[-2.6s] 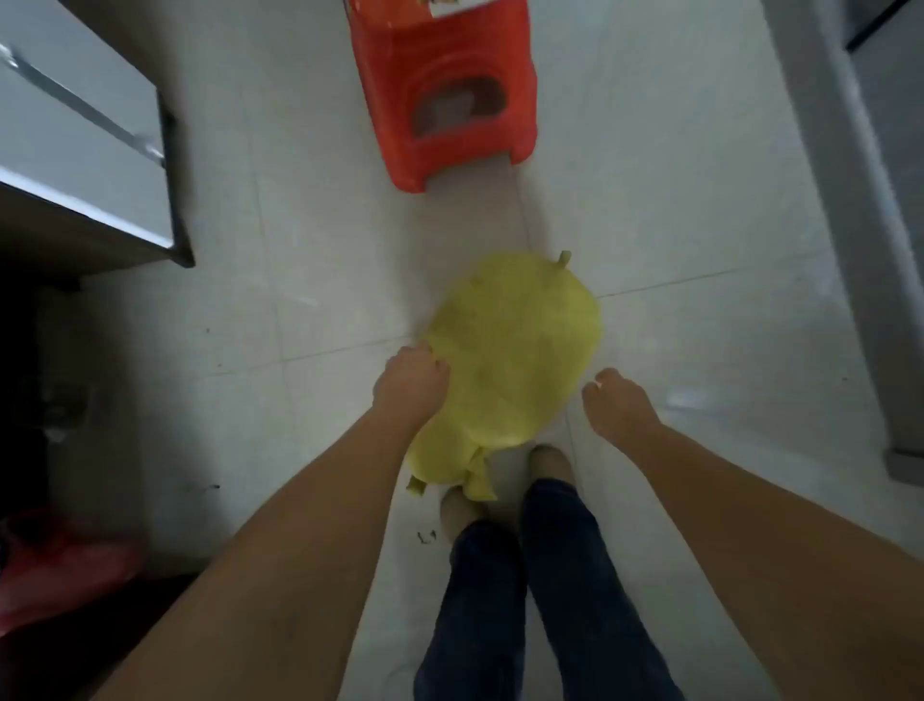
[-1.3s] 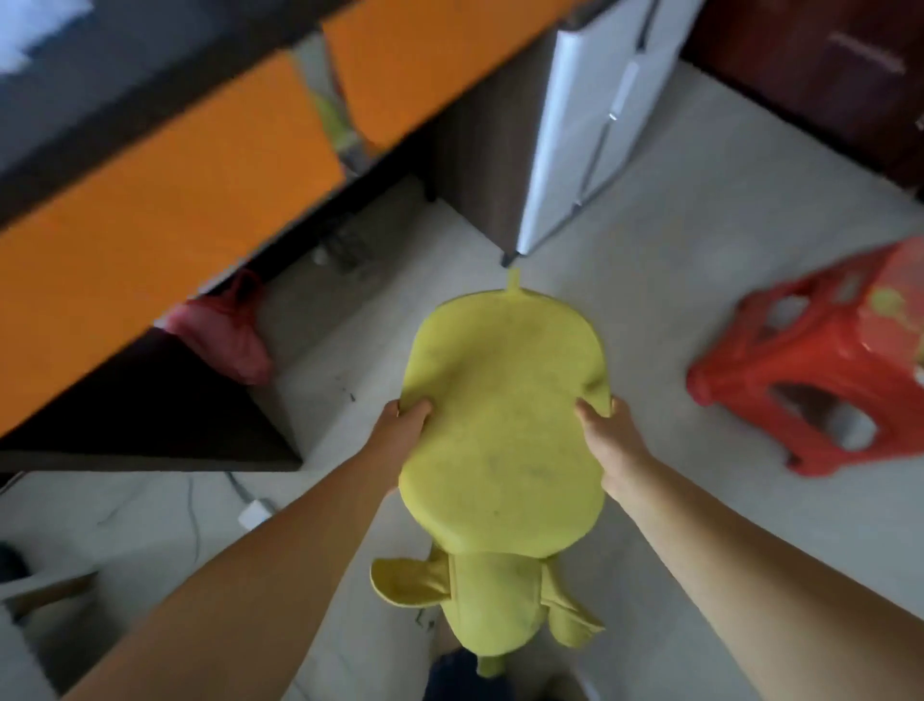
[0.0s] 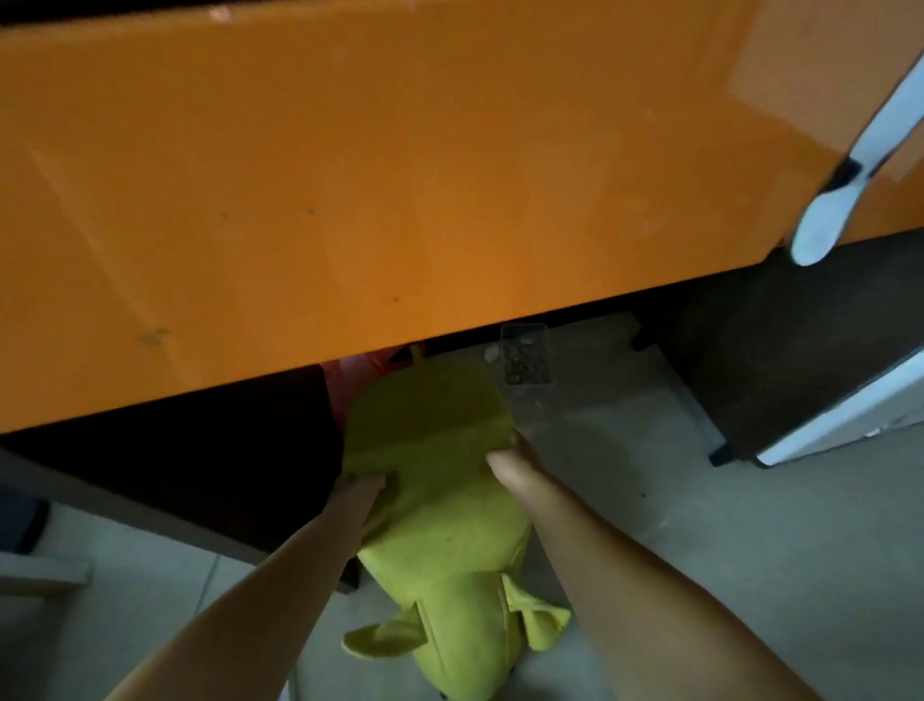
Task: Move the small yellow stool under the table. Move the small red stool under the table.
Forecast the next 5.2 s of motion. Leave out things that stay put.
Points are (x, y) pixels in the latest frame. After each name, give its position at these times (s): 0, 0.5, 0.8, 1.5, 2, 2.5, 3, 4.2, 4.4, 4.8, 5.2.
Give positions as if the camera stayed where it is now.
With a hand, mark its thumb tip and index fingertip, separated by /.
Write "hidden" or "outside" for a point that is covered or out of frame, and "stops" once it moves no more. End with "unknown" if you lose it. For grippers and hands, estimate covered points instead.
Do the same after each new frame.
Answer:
red plastic stool with flower print: outside outside outside outside outside outside outside outside (802, 484) (695, 407) (679, 414)
left hand: (391, 476)/(372, 481) (739, 566)/(703, 582) unknown
right hand: (486, 454)/(497, 429) (903, 648)/(862, 630) unknown

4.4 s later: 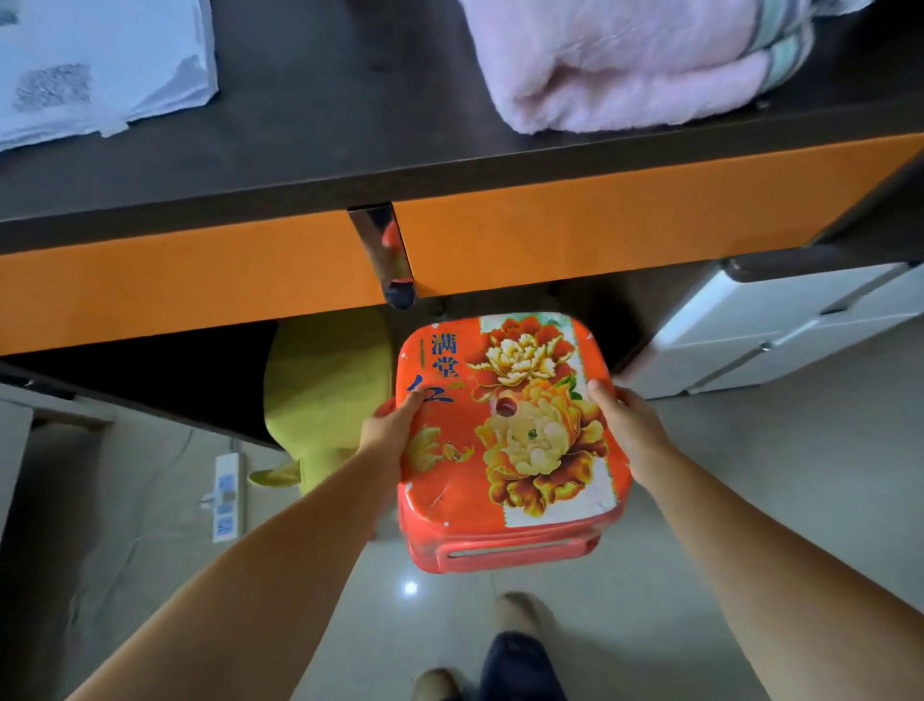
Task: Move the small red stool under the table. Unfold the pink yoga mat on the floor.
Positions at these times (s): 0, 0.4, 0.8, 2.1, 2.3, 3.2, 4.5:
red plastic stool with flower print: (508, 426) (500, 362) (497, 365) outside outside hidden hidden
left hand: (432, 385)/(422, 401) (432, 318)/(426, 330) (432, 333)/(426, 345) unknown
right hand: (590, 379)/(588, 391) (570, 318)/(571, 332) (560, 320)/(564, 332) unknown

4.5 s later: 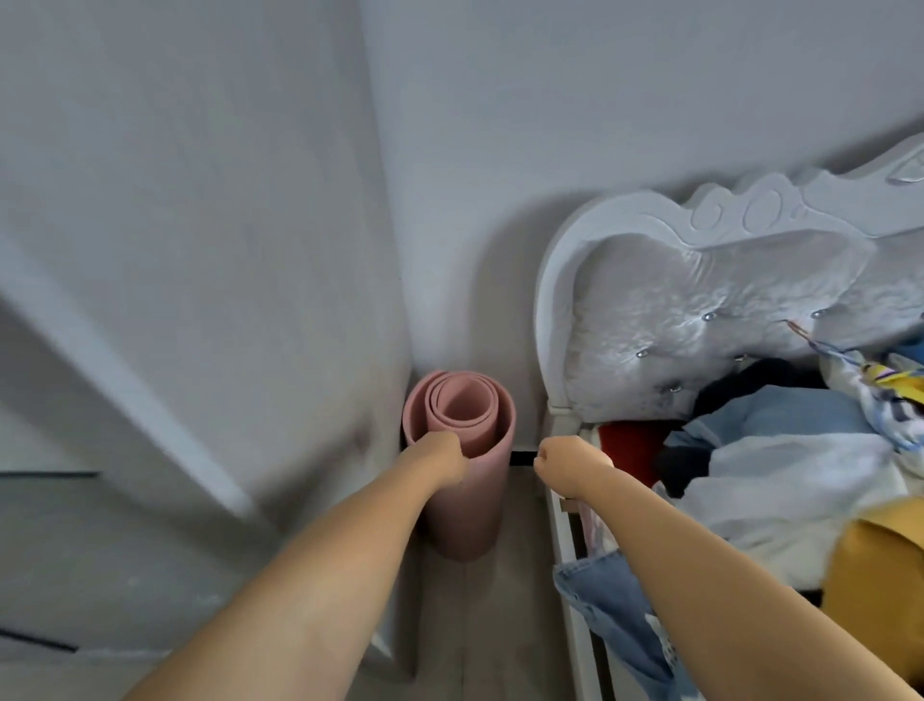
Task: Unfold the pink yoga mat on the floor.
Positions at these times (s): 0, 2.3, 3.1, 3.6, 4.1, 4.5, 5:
pink yoga mat: (465, 460) outside outside outside outside outside outside
right hand: (545, 455)/(543, 464) outside outside outside outside outside outside

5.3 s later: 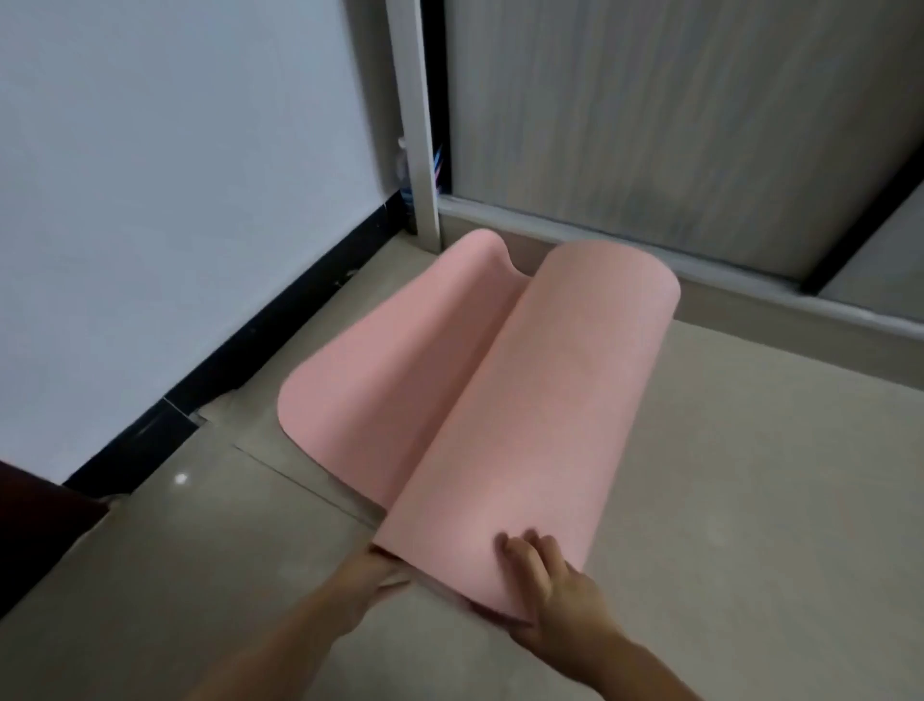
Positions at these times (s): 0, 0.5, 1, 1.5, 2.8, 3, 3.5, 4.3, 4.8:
pink yoga mat: (505, 419) (451, 421) (403, 422) (429, 430) (896, 632) outside outside outside outside

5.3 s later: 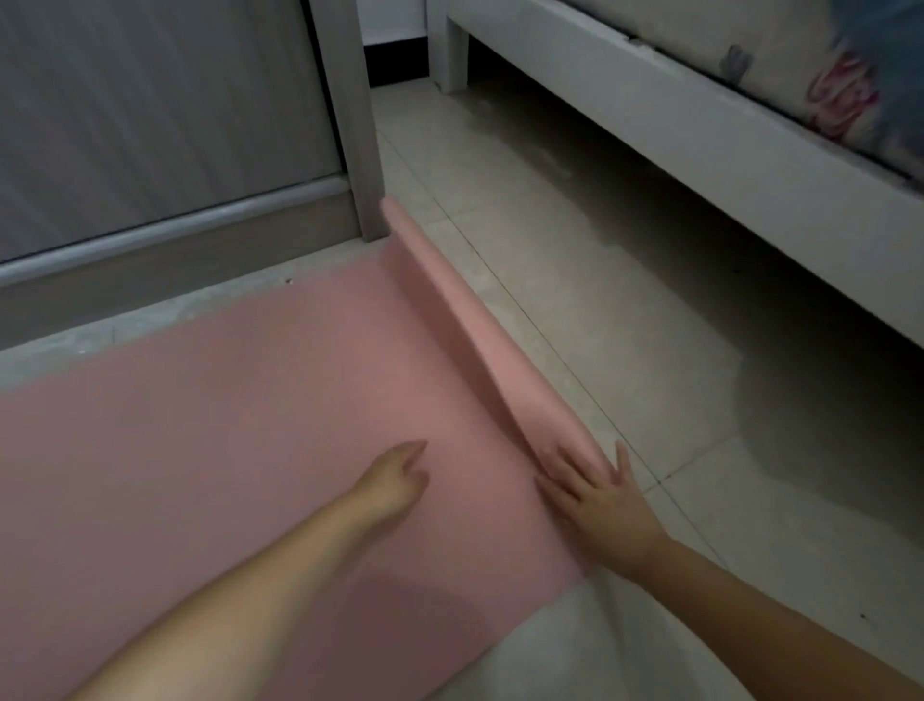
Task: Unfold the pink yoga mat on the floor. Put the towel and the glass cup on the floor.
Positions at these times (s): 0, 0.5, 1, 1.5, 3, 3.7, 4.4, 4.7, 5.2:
pink yoga mat: (303, 463) (326, 449) hidden hidden hidden hidden hidden hidden hidden
left hand: (422, 469)/(419, 435) (432, 528)/(438, 464) (314, 485)/(324, 467) outside unknown
right hand: (585, 521)/(563, 498) (646, 433)/(628, 405) (484, 436)/(479, 427) outside/(54, 353) unknown

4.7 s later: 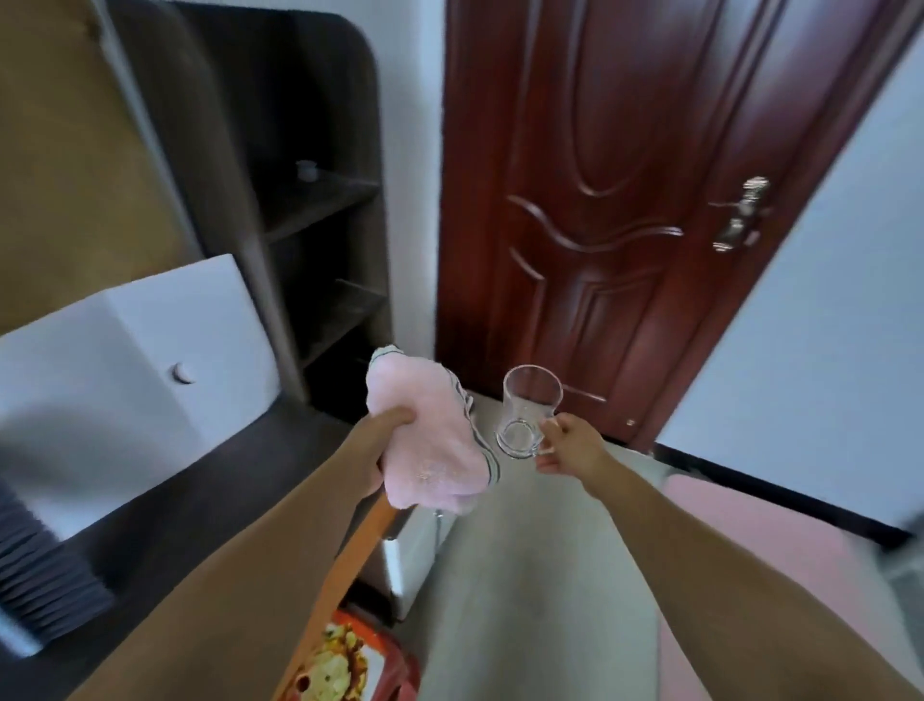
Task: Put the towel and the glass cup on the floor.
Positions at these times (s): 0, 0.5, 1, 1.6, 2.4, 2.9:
folded pink towel: (429, 434) (638, 395) (647, 344) (666, 392) (591, 468) (590, 471)
clear glass cup with handle: (528, 412) (761, 411) (738, 364) (715, 397) (649, 469) (644, 477)
left hand: (420, 409)/(416, 415) (636, 376)/(620, 368) (650, 328)/(638, 331) (660, 384)/(655, 389) (586, 462)/(574, 457) (585, 463)/(574, 460)
right hand: (542, 420)/(543, 436) (769, 424)/(774, 434) (746, 376)/(740, 385) (719, 407)/(713, 415) (651, 478)/(648, 484) (644, 486)/(640, 492)

